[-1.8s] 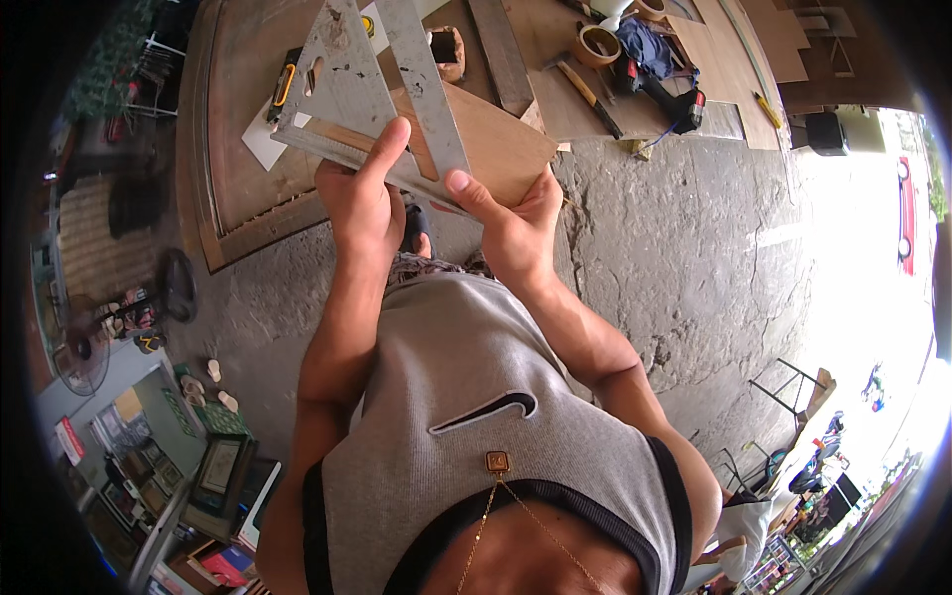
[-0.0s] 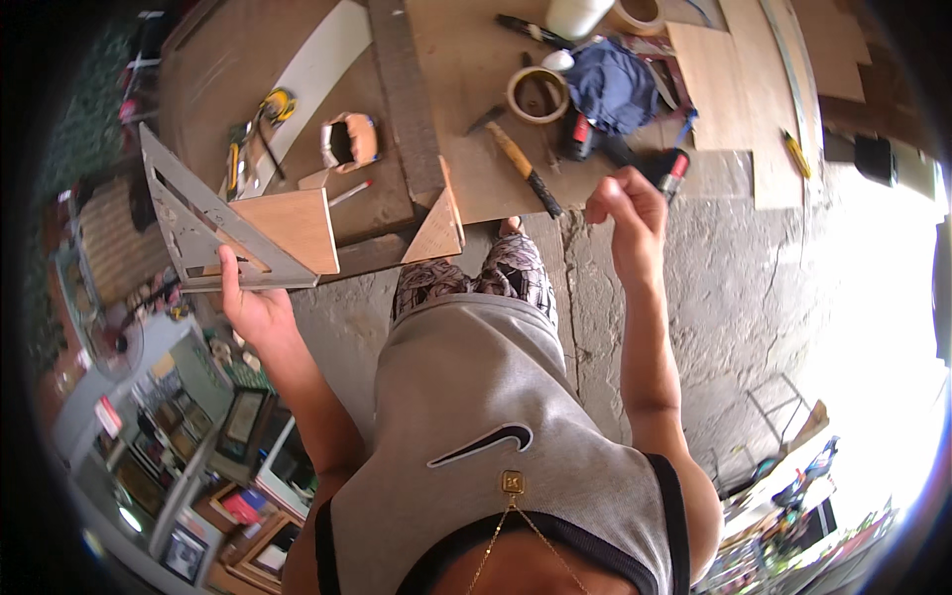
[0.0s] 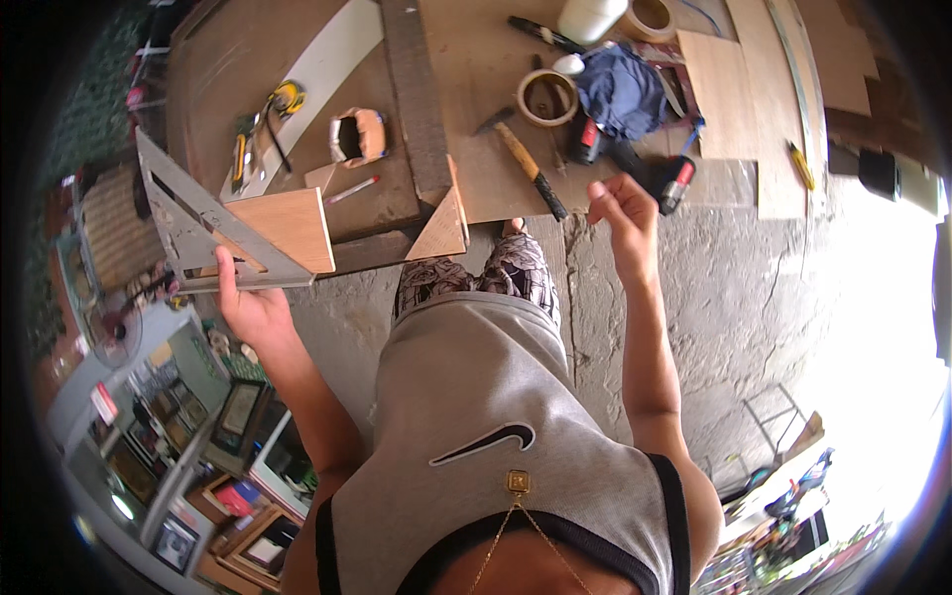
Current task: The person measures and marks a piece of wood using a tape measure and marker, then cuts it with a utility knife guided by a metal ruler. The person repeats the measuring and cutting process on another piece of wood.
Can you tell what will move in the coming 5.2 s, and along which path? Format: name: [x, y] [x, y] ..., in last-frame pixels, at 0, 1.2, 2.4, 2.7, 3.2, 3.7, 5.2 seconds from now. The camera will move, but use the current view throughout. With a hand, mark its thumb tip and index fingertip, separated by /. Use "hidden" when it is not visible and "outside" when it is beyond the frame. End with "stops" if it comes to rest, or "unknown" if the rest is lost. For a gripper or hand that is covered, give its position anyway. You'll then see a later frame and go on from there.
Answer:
gray metal speed square: [198, 237] [173, 304] [176, 280] [165, 291] [156, 294] [152, 293] [141, 311]
small angled plywood piece: [283, 229] [232, 295] [225, 264] [212, 270] [202, 278] [198, 281] [179, 292]
white marker with red end: [354, 189] [262, 231] [284, 296] [229, 317] [161, 365] [163, 346] [182, 378]
left hand: [218, 260]/[217, 240] [185, 321]/[177, 299] [183, 286]/[180, 268] [170, 297]/[162, 282] [161, 304]/[148, 281] [159, 304]/[142, 281] [150, 313]/[140, 301]
right hand: [591, 194]/[591, 207] [284, 225]/[289, 212] [314, 278]/[313, 262] [254, 261]/[236, 209] [145, 343]/[149, 301] [147, 325]/[153, 306] [180, 340]/[178, 327]

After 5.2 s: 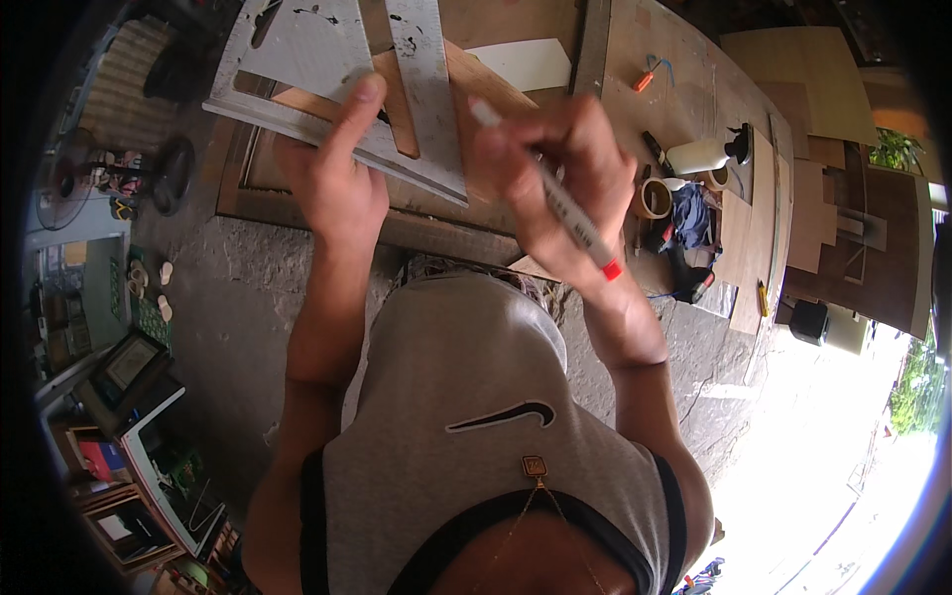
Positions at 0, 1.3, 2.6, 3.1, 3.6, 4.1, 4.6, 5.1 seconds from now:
gray metal speed square: [336, 71] [328, 90] [348, 88] [325, 69] [358, 73] [333, 74] outside outside
small angled plywood piece: [464, 112] [463, 140] [472, 155] [457, 114] [475, 135] [428, 80] [310, 90] [380, 87]
white marker with red end: [553, 193] [567, 245] [556, 183] [508, 304] [553, 181] [526, 267] [529, 213] [544, 202]
left hand: [370, 86]/[335, 63] [353, 112]/[317, 81] [376, 110]/[334, 66] [349, 87]/[312, 61] [390, 90]/[353, 57] [303, 41]/[322, 20] [336, 37]/[343, 45] [440, 62]/[438, 59]
right hand: [482, 153]/[509, 140] [503, 216]/[529, 208] [481, 136]/[515, 126] [466, 269]/[483, 263] [488, 130]/[518, 131] [473, 245]/[489, 237] [474, 182]/[493, 175] [526, 166]/[516, 161]

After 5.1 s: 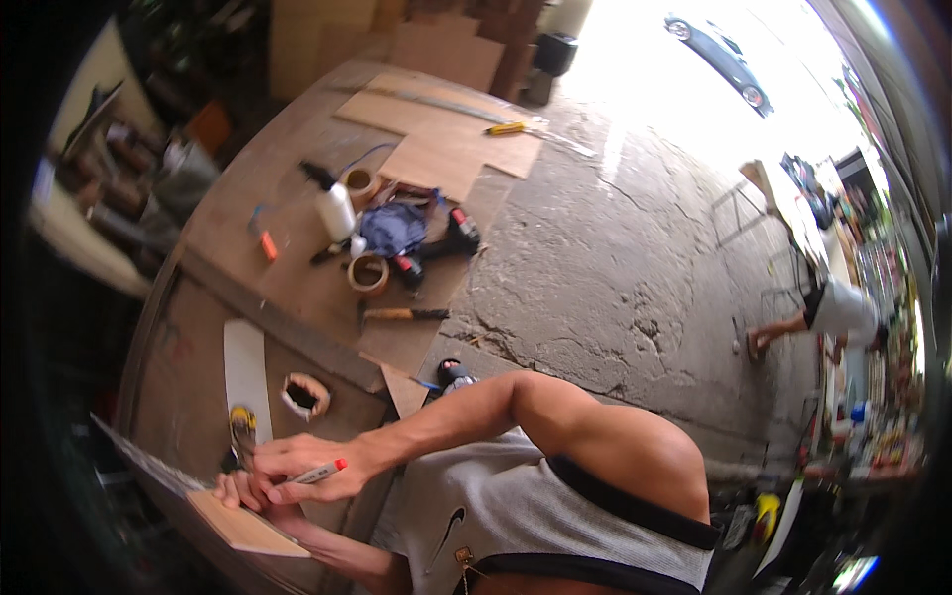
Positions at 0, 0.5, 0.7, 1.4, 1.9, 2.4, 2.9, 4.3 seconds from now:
gray metal speed square: [149, 464] [179, 410] [185, 426] [259, 519] [324, 479] [317, 530] [272, 477] [275, 476]
small angled plywood piece: [242, 528] [284, 481] [271, 484] [321, 524] [373, 499] [463, 560] [462, 545] [416, 310]
white marker with red end: [312, 475] [356, 450] [348, 458] hidden hidden [312, 423] stops
left hand: [227, 485]/[224, 485] [238, 456]/[261, 456] [249, 462]/[264, 456] [293, 536]/[280, 522] [332, 514]/[329, 480] [289, 535]/[294, 511] [273, 479]/[271, 472] [399, 344]/[397, 336]
right hand: [280, 499]/[282, 491] [314, 473]/[312, 469] [322, 473]/[322, 471] [318, 440]/[320, 434] [369, 486]/[363, 476] [498, 570]/[489, 559] [486, 568]/[479, 556] [500, 327]/[495, 320]

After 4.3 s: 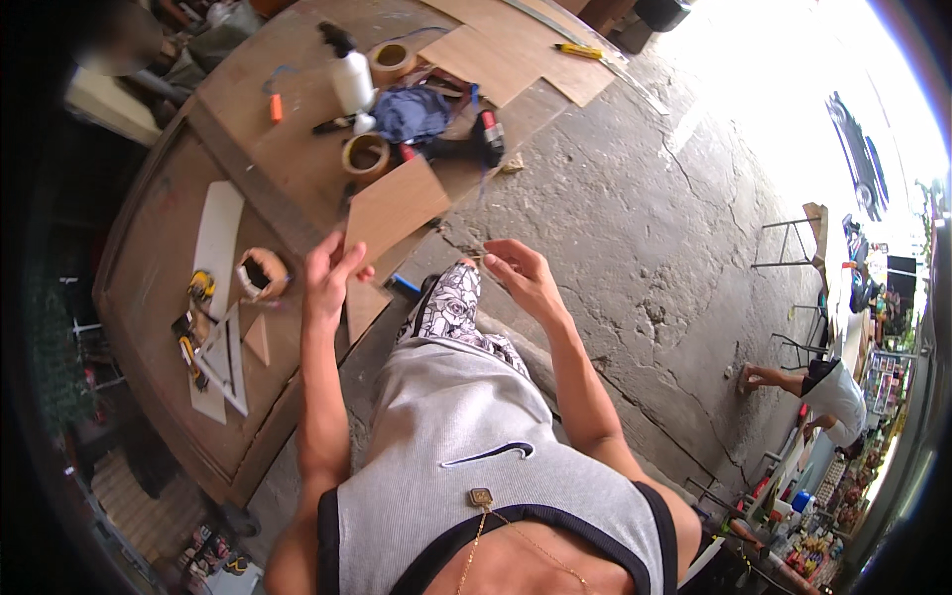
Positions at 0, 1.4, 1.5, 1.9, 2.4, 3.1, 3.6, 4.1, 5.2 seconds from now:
small angled plywood piece: [394, 208] [562, 107] stops
yellow and black utility knife: [580, 51] [599, 62] [599, 66] [584, 72] [577, 75] [595, 70] [630, 89] [606, 104] [606, 106]
long rusty metal ruler: [577, 42] [577, 42] [577, 42] [577, 42] [577, 42] [577, 42] [592, 60] [577, 74] [583, 66]
left hand: [361, 244]/[365, 233] [557, 81]/[547, 75] [557, 79]/[546, 75] [557, 87]/[549, 84] [553, 91]/[547, 83] [557, 85]/[550, 83] [559, 65]/[546, 60] [532, 60]/[507, 48] [526, 65]/[505, 52]
right hand: [487, 257]/[486, 247] [589, 67]/[582, 66] [588, 70]/[584, 72] [579, 85]/[579, 83] [577, 91]/[576, 86] [588, 87]/[591, 78] [620, 114]/[623, 96] [602, 127]/[595, 105] [604, 131]/[592, 104]

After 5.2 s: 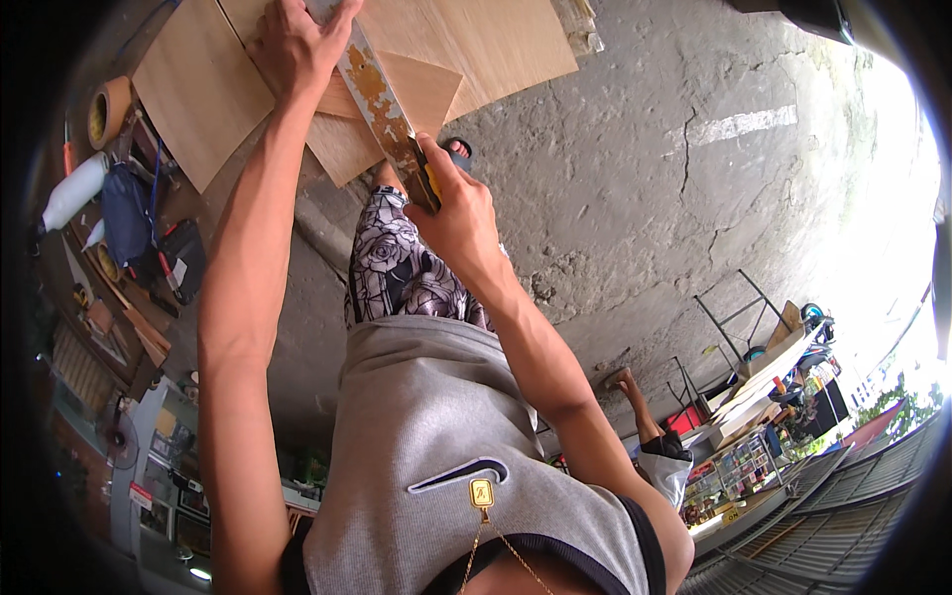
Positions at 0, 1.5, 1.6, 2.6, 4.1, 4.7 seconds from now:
yellow and black utility knife: [427, 176] [395, 82] [395, 83] [421, 85] [435, 137] [397, 65]
long rusty metal ruler: [370, 86] [397, 145] stops
left hand: [347, 6]/outside [376, 121]/[345, 49] [375, 122]/[346, 50] [378, 125]/[355, 35] [378, 101]/[354, 42] [375, 80]/[356, 39]
right hand: [413, 212]/[426, 138] [403, 104]/[412, 82] [403, 106]/[412, 83] [424, 114]/[431, 73] [445, 166]/[449, 144] [407, 88]/[415, 77]

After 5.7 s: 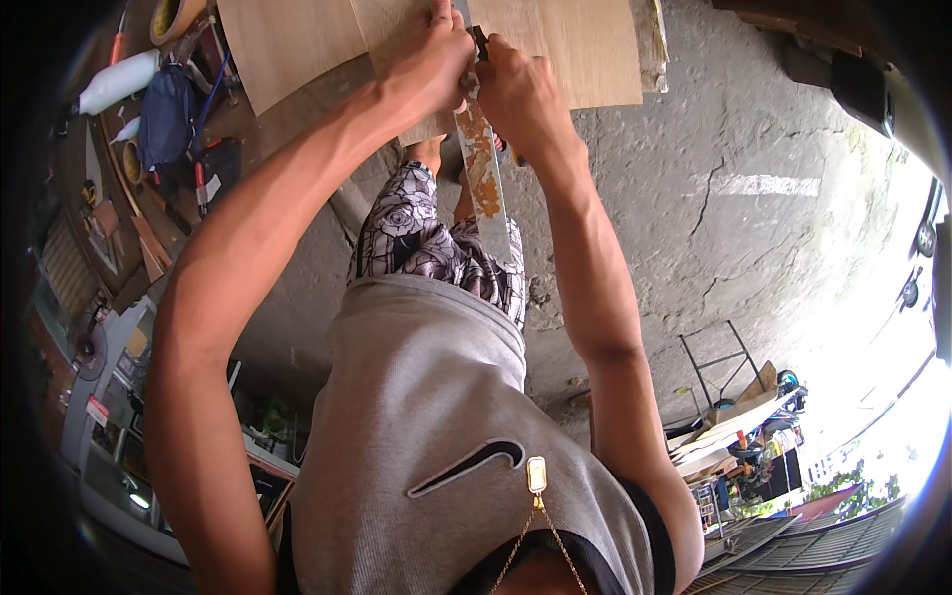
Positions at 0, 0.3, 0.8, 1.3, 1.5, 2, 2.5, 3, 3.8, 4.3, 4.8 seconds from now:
yellow and black utility knife: [480, 48] [504, 147] [485, 51] [500, 149] [513, 108] [477, 43] [509, 113] [514, 89] [555, 74] [492, 59] [490, 66]
long rusty metal ruler: [474, 122] [474, 122] [474, 122] [474, 122] [474, 122] [474, 122] [474, 122] [474, 122] [553, 34] [563, 55] [563, 55]
left hand: [460, 31]/[439, 2] [444, 74]/[452, 15] [457, 51]/[449, 12] [457, 100]/[449, 7] [451, 101]/[444, 12] [484, 81]/[444, 15] [448, 95]/[447, 8] [454, 98]/[455, 10] [461, 37]/[443, 36] [464, 40]/[447, 37] [463, 48]/[461, 41]
right hand: [487, 72]/[497, 64] [506, 186]/[513, 168] [486, 70]/[496, 68] [505, 174]/[509, 163] [510, 134]/[519, 117] [479, 63]/[482, 60] [508, 139]/[518, 119] [478, 107]/[516, 79] [534, 79]/[552, 80] [483, 76]/[502, 74] [483, 86]/[504, 88]

